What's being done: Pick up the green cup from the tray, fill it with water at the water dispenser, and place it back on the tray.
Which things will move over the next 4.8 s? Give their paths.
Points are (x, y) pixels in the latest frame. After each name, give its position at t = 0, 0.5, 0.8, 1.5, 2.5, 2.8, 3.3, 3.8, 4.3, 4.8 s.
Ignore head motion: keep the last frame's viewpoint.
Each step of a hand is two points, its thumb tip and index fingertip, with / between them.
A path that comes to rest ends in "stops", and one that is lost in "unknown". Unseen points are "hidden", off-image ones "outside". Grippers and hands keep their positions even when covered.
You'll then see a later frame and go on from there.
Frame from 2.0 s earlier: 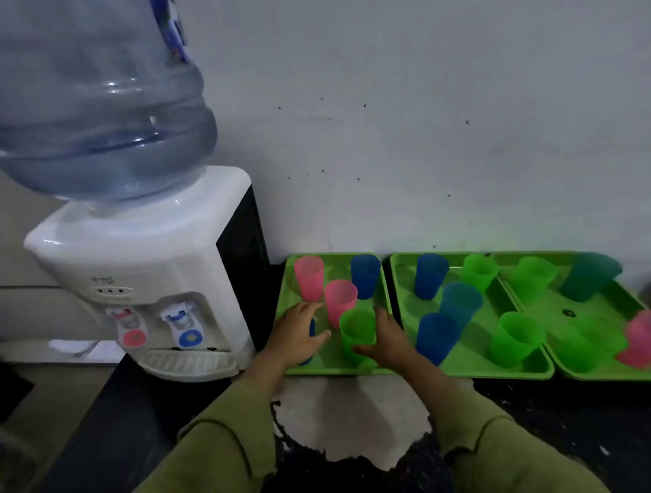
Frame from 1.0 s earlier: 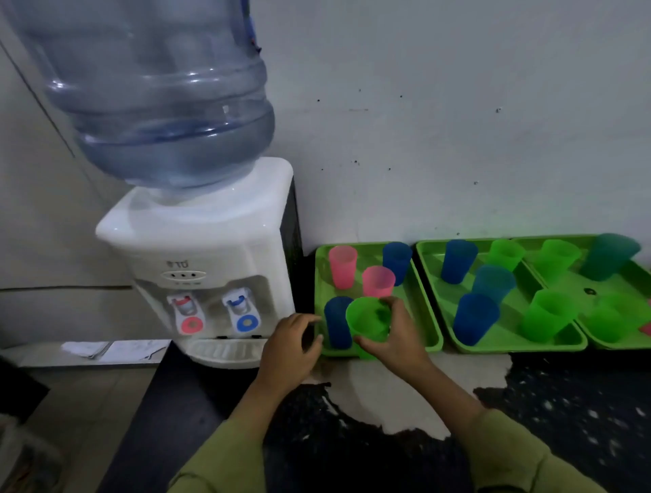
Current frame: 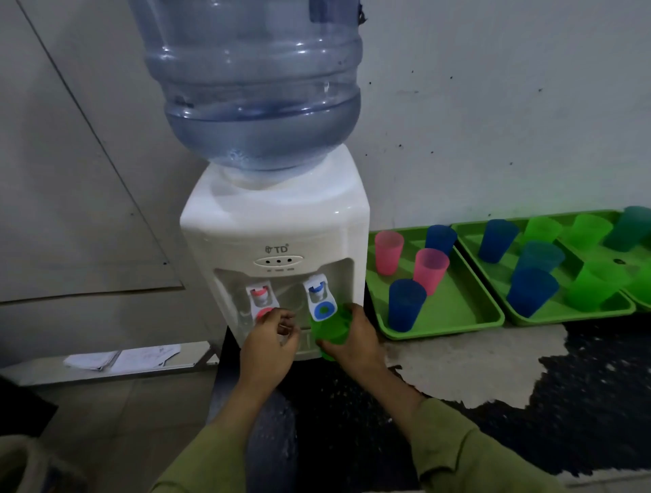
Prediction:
green plastic cup: (331, 329) (331, 324) (333, 324) (330, 320) (328, 322) (327, 321) (327, 322) (332, 325) (335, 324) (350, 346)
left hand: (293, 327)/(294, 318) (310, 312)/(307, 315) (311, 307)/(306, 316) (293, 302)/(293, 320) (252, 308)/(219, 293) (255, 308)/(217, 291) (258, 305)/(226, 295) (317, 311)/(302, 326) (316, 305)/(307, 318) (316, 321)/(315, 326)
right hand: (315, 341)/(343, 308) (313, 336)/(343, 306) (315, 336)/(342, 312) (313, 337)/(341, 309) (315, 335)/(343, 309) (315, 335)/(345, 306) (313, 334)/(343, 308) (314, 335)/(340, 307) (317, 337)/(340, 312) (337, 360)/(362, 335)

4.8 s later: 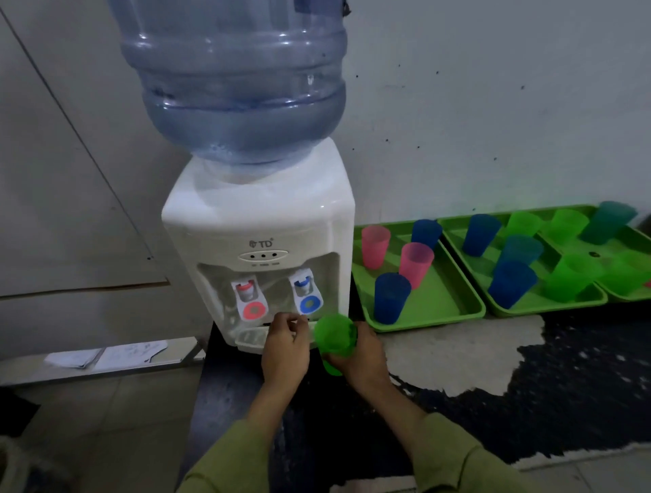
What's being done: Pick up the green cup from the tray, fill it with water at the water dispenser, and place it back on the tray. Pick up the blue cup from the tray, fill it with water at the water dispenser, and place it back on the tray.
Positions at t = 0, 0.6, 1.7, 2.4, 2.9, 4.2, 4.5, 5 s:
green plastic cup: (335, 338) (447, 310) (454, 288) stops
blue plastic cup: (391, 298) (391, 298) (391, 298) (389, 295) (402, 291) (245, 326) stops
left hand: (301, 315)/(300, 319) (387, 386)/(365, 355) (385, 392)/(362, 355) (402, 307)/(368, 283) (417, 304)/(386, 282) (260, 336)/(238, 307) stops
right hand: (322, 353)/(347, 328) (434, 318)/(460, 305) (447, 300)/(466, 282) (465, 348)/(461, 317) (454, 350)/(451, 314) (268, 307)/(268, 301) (260, 302)/(267, 312) (268, 300)/(268, 312)

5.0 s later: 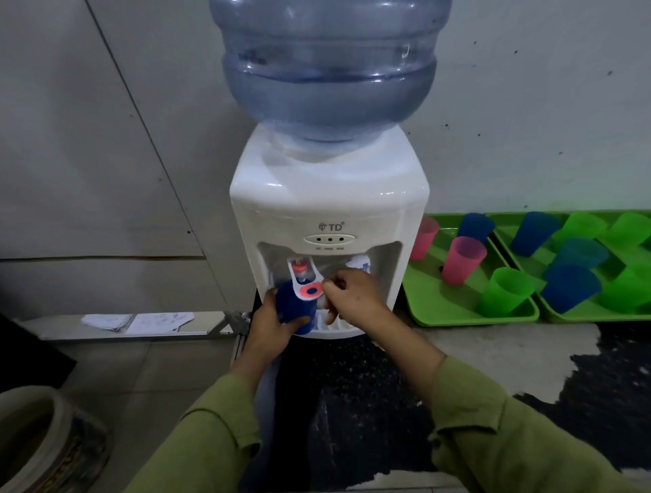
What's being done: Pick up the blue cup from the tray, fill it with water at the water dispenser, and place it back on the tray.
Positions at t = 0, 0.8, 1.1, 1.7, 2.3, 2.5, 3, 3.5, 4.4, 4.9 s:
blue plastic cup: (295, 307) (297, 305) (297, 305) (297, 305) (297, 306) (295, 306) (298, 312) (317, 327) (447, 289) (444, 294)
red dispenser tap lever: (309, 286) (310, 272) (310, 272) (310, 272) (310, 281) (307, 293) (304, 288) stops
left hand: (306, 321)/(287, 289) (309, 316)/(282, 285) (308, 316)/(282, 286) (309, 315)/(281, 286) (308, 317)/(281, 291) (306, 317)/(282, 292) (313, 322)/(285, 295) (336, 332)/(297, 319) (466, 301)/(428, 278) (460, 307)/(429, 281)
right hand: (327, 285)/(326, 297) (388, 265)/(415, 257) (393, 264)/(407, 262) (393, 266)/(409, 260) (322, 277)/(327, 290) (317, 289)/(326, 304) (327, 300)/(329, 307) (412, 335)/(413, 336) (491, 351)/(483, 314) (496, 351)/(482, 314)

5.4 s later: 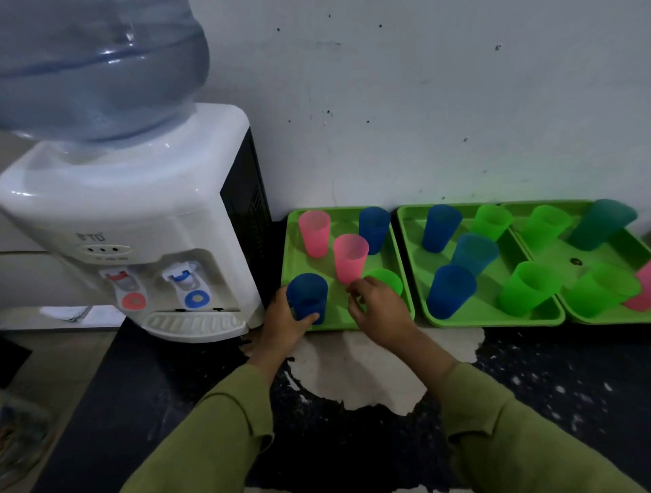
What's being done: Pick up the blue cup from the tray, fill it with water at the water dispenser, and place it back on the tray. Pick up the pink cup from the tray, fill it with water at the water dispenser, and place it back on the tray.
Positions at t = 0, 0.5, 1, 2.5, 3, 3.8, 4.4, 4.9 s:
pink plastic cup: (350, 258) (346, 258) (348, 249) (209, 326) (210, 313) (217, 316) (213, 315) (213, 311)
blue dispenser tap lever: (193, 293) (193, 293) (193, 293) (193, 293) (193, 293) (194, 299) (171, 298) (165, 292)
left hand: (318, 315)/(294, 286) (309, 327)/(288, 304) (307, 334)/(289, 306) (159, 339)/(161, 323) (161, 334)/(160, 320) (180, 299)/(179, 305) (154, 299)/(152, 314) (148, 288)/(141, 308)
right hand: (351, 296)/(349, 289) (337, 262)/(362, 229) (337, 248)/(360, 222) (173, 330)/(216, 294) (174, 322)/(222, 287) (185, 326)/(216, 295) (182, 330)/(212, 294) (182, 328)/(217, 294)

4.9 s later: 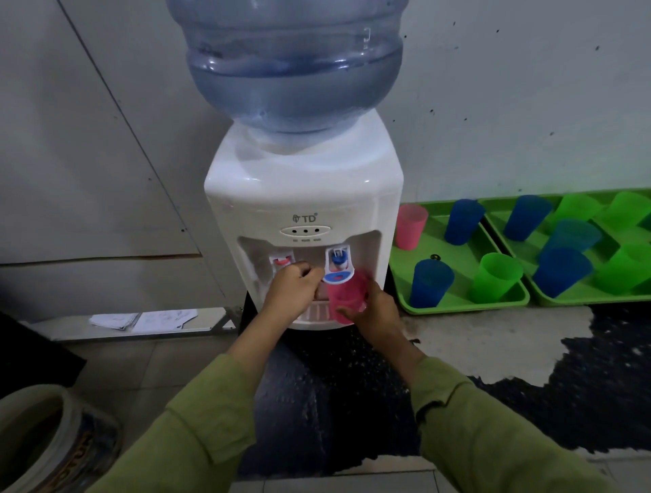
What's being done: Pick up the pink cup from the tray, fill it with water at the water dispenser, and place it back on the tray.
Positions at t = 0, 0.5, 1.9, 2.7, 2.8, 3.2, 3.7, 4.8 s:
pink plastic cup: (347, 296) (347, 297) (347, 300) (363, 315) (375, 318) (445, 269) (466, 221) (451, 247)
left hand: (317, 270)/(318, 287) (319, 270)/(320, 289) (329, 275)/(327, 283) (336, 310)/(338, 315) (344, 313)/(346, 320) (415, 331)/(407, 312) (429, 321)/(405, 293) (422, 307)/(406, 288)
right hand: (335, 310)/(357, 278) (335, 309)/(357, 279) (337, 305)/(355, 279) (350, 330)/(374, 304) (362, 332)/(387, 304) (432, 282)/(460, 258) (456, 228)/(479, 207) (467, 215)/(471, 207)

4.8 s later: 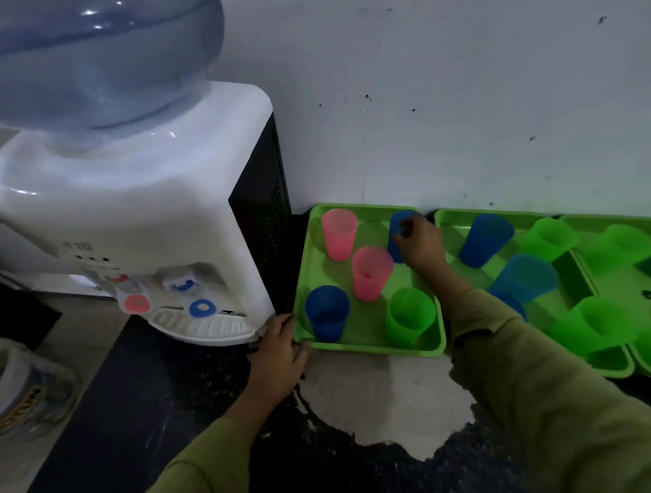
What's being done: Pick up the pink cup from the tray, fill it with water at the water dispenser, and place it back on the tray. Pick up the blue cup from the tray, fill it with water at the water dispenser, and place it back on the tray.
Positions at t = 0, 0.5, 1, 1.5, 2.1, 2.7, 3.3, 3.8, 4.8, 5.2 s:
blue plastic cup: (401, 234) (404, 235) (405, 202) (270, 280) (151, 362) (151, 321) (142, 320) (147, 315) stops
red dispenser tap lever: (133, 299) (133, 299) (133, 299) (133, 299) (133, 299) (133, 299) (148, 295) (132, 293) (158, 276) (158, 276)
left hand: (308, 342)/(299, 315) (310, 339)/(298, 312) (305, 315)/(296, 293) (284, 315)/(263, 257) (155, 375)/(148, 339) (154, 341)/(144, 299) (151, 337)/(135, 297) (152, 332)/(136, 291) stops
right hand: (392, 236)/(404, 225) (395, 237)/(422, 218) (391, 204)/(434, 168) (246, 296)/(298, 236) (163, 290)/(222, 240) (184, 295)/(230, 259) (136, 303)/(156, 304) (116, 301)/(115, 317) (212, 259)/(235, 250) (213, 259)/(239, 248)

